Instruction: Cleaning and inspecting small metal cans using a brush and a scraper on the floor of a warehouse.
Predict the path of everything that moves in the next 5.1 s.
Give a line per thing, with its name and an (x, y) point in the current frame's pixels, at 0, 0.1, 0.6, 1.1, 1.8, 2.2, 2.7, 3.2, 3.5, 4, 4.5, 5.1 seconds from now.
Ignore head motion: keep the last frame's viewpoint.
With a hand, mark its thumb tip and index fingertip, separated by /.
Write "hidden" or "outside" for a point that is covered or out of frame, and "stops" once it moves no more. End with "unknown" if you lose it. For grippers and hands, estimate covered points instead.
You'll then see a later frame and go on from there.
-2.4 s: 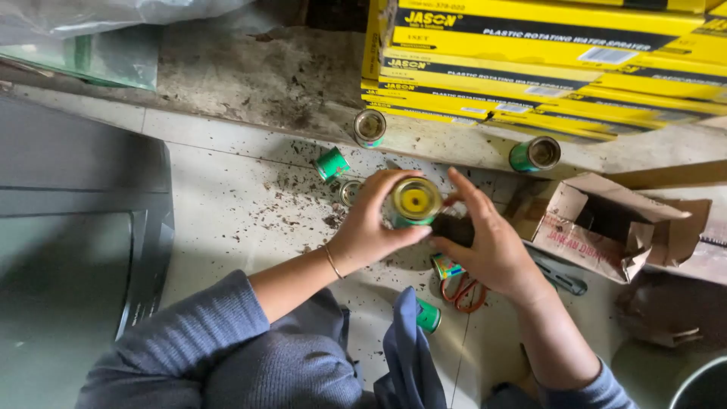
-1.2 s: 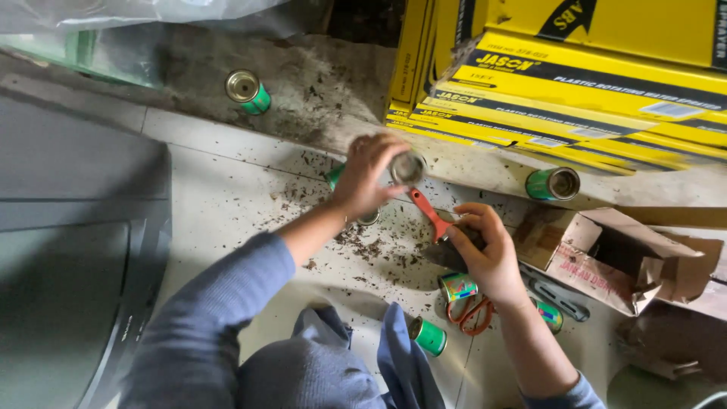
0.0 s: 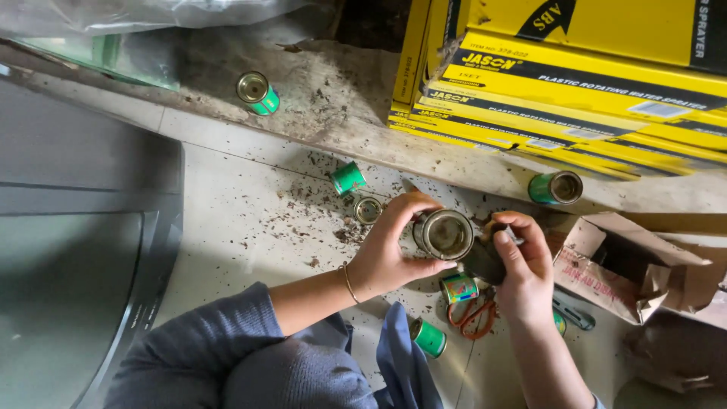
small green metal can: (445, 234) (447, 235) (297, 111) (286, 103) stops
small green metal can: (556, 187) (556, 187) (556, 187) (556, 190) (432, 232) (420, 213) (435, 236) (438, 248) (417, 228) (402, 237) (400, 236) (250, 113)
dirty grey-brown rag: (488, 254) (486, 256) (484, 256) (563, 201) (509, 244) (498, 242) (490, 244) (493, 248) (492, 248) (490, 250) (482, 248) (482, 254)
left hand: (453, 264)/(441, 205) (453, 263)/(443, 206) (312, 130)/(288, 91) (412, 207)/(421, 177) (413, 204)/(455, 235) (410, 195)/(427, 204) (435, 265)/(444, 201) (436, 262)/(450, 217) (407, 249)/(430, 189) (390, 230)/(433, 206) (399, 231)/(429, 195) (272, 117)/(233, 102)
right hand: (500, 235)/(500, 223) (497, 234)/(499, 221) (487, 237)/(488, 224) (554, 212)/(568, 200) (505, 216)/(502, 207) (491, 220)/(487, 213) (481, 224)/(478, 216) (483, 228)/(479, 220) (486, 230)/(480, 222) (479, 230)/(475, 222) (472, 230)/(468, 221) (473, 238)/(469, 229)

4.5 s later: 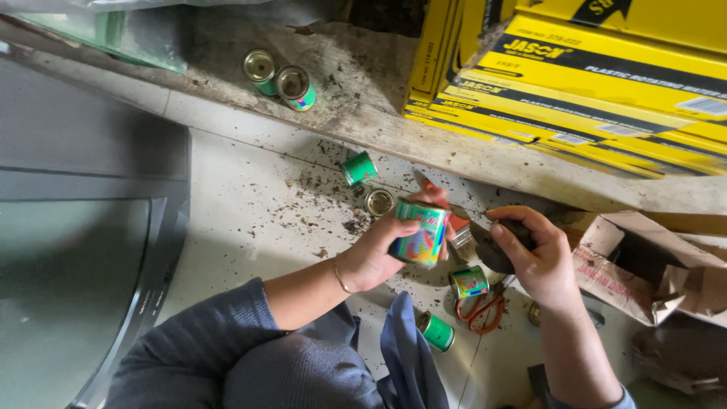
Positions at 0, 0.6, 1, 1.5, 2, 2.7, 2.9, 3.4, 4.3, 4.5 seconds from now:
small green metal can: (418, 233) (259, 100) (260, 94) stops
small green metal can: (379, 202) (379, 202) (379, 202) (418, 227) (571, 291) (608, 292) (594, 288) (617, 277) (594, 257) (602, 256)
dirty grey-brown rag: (501, 247) (493, 253) (494, 251) (517, 239) outside outside outside outside outside outside
left hand: (418, 228)/(449, 191) (281, 104)/(241, 88) (362, 192)/(354, 159) (424, 205)/(430, 212) (596, 326)/(630, 219) (598, 289)/(670, 255) (593, 289)/(630, 241) (617, 287)/(651, 225) (598, 239)/(616, 242) (592, 230)/(604, 231)
right hand: (491, 228)/(487, 218) (491, 236)/(487, 226) (487, 237)/(483, 224) (556, 195)/(539, 192) (631, 318)/(603, 303) (701, 313)/(689, 283) (666, 316)/(672, 277) outside/(725, 260) (688, 267)/(683, 262) outside

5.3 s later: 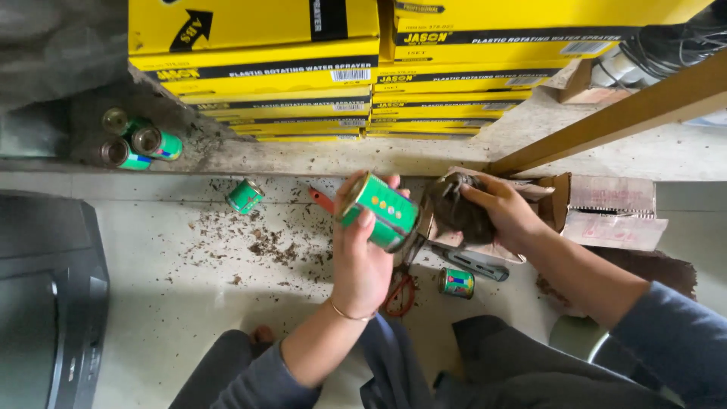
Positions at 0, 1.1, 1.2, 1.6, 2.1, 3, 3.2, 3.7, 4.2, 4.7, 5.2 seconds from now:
small green metal can: (378, 212) (399, 221) (403, 227) (411, 236) (423, 237) (411, 227) (414, 230) (409, 230) (417, 256) (408, 233) (406, 230)
grey utility knife scraper: (474, 264) (438, 255) (441, 255) (492, 197) (480, 216) (465, 241) (468, 245) (468, 236) (458, 254) (469, 241) (459, 245)
left hand: (369, 205)/(369, 178) (403, 235)/(397, 202) (405, 248)/(407, 196) (423, 267)/(423, 211) (436, 260)/(426, 211) (426, 254)/(413, 205) (428, 259)/(411, 209) (424, 255)/(406, 211) (414, 259)/(430, 222) (425, 264)/(406, 213) (418, 262)/(397, 211)
right hand: (449, 189)/(447, 182) (448, 253)/(452, 251) (463, 268)/(450, 249) (505, 207)/(493, 213) (465, 228)/(498, 232) (467, 254)/(447, 202) (466, 257)/(448, 200) (466, 246)/(437, 199) (455, 264)/(422, 216) (463, 249)/(431, 198) (451, 260)/(438, 201)

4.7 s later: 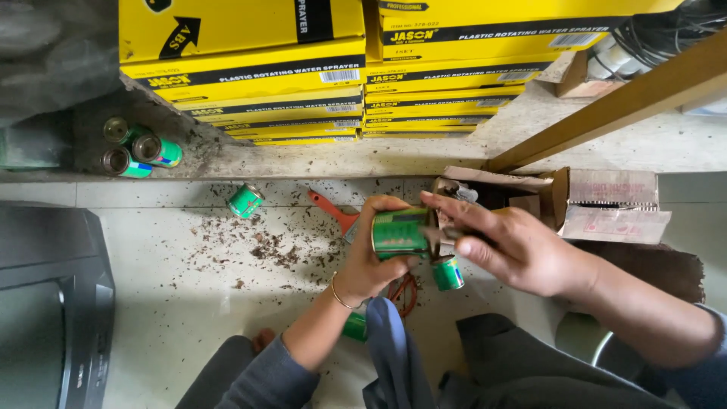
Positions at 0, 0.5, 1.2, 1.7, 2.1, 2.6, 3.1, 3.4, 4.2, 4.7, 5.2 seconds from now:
small green metal can: (404, 232) (400, 229) (400, 232) (408, 236) (420, 232) (436, 244) (422, 230) (424, 230) (421, 238) (415, 228) (422, 236)
grey utility knife scraper: (457, 237) (451, 241) (453, 239) (452, 235) (478, 239) (472, 215) (466, 224) (480, 223) (463, 230) (466, 235) (472, 223)
left hand: (422, 262)/(402, 212) (413, 261)/(390, 210) (415, 260)/(391, 211) (407, 247)/(406, 212) (432, 267)/(408, 207) (445, 272)/(423, 217) (433, 259)/(408, 206) (434, 263)/(411, 210) (434, 258)/(418, 206) (419, 239)/(409, 205) (423, 252)/(424, 216)
right hand: (457, 246)/(424, 196) (448, 258)/(432, 198) (453, 254)/(436, 198) (449, 254)/(429, 199) (472, 247)/(438, 184) (474, 227)/(451, 193) (466, 244)/(451, 194) (486, 235)/(445, 184) (459, 245)/(439, 199) (454, 246)/(437, 190) (473, 230)/(439, 191)

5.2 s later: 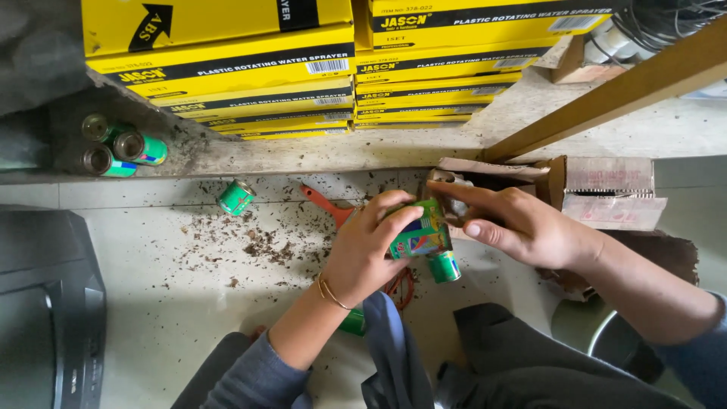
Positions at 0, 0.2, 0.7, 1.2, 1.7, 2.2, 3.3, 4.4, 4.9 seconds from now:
small green metal can: (417, 229) (418, 225) (406, 221) (410, 220) (393, 212) (401, 222) (405, 226) (410, 227) (400, 229)
grey utility knife scraper: (468, 216) (469, 231) (457, 232) (478, 194) (442, 218) (461, 232) (457, 223) (462, 219) (447, 238)
left hand: (418, 245)/(418, 209) (432, 251)/(404, 195) (426, 249)/(394, 203) (432, 241)/(394, 202) (421, 229)/(375, 201) (425, 253)/(382, 190) (434, 253)/(398, 203) (421, 262)/(383, 190) (377, 214)/(403, 203)
right hand: (469, 223)/(433, 183) (459, 243)/(430, 186) (444, 253)/(433, 182) (480, 202)/(458, 156) (441, 228)/(425, 180) (455, 251)/(421, 176) (446, 229)/(417, 179) (430, 258)/(418, 187) (437, 249)/(415, 188)

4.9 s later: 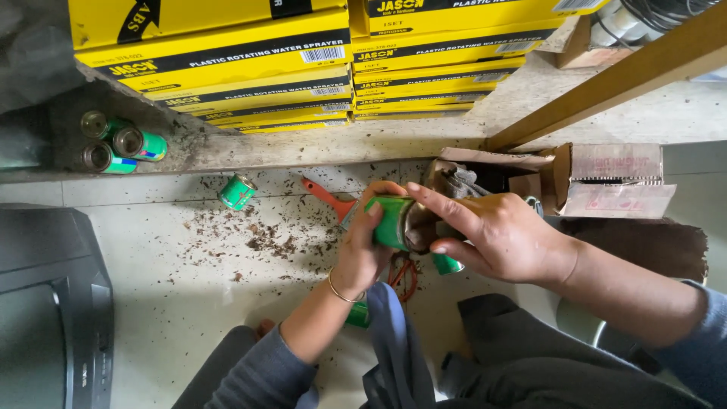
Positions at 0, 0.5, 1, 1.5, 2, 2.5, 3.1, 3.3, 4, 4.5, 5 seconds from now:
small green metal can: (400, 223) (406, 231) (397, 224) (384, 216) (396, 219) (402, 224) (398, 220) (429, 243) (398, 213) (402, 228) (396, 218)
grey utility knife scraper: (448, 231) (444, 230) (438, 210) (446, 231) (449, 234) (463, 231) (446, 224) (458, 182) (461, 234) (459, 236) (453, 226)
left hand: (376, 208)/(402, 195) (381, 209)/(406, 199) (368, 209)/(386, 195) (383, 217)/(378, 193) (380, 221)/(385, 195) (390, 227)/(389, 197) (394, 230)/(384, 204) (431, 262)/(418, 228) (402, 221)/(395, 188) (398, 229)/(403, 201) (398, 229)/(377, 190)
right hand: (437, 243)/(414, 181) (431, 238)/(407, 185) (434, 211)/(403, 167) (438, 241)/(420, 184) (437, 243)/(419, 185) (453, 241)/(427, 186) (441, 229)/(417, 180) (466, 172)/(432, 150) (453, 255)/(429, 182) (450, 254)/(423, 193) (452, 234)/(422, 182)

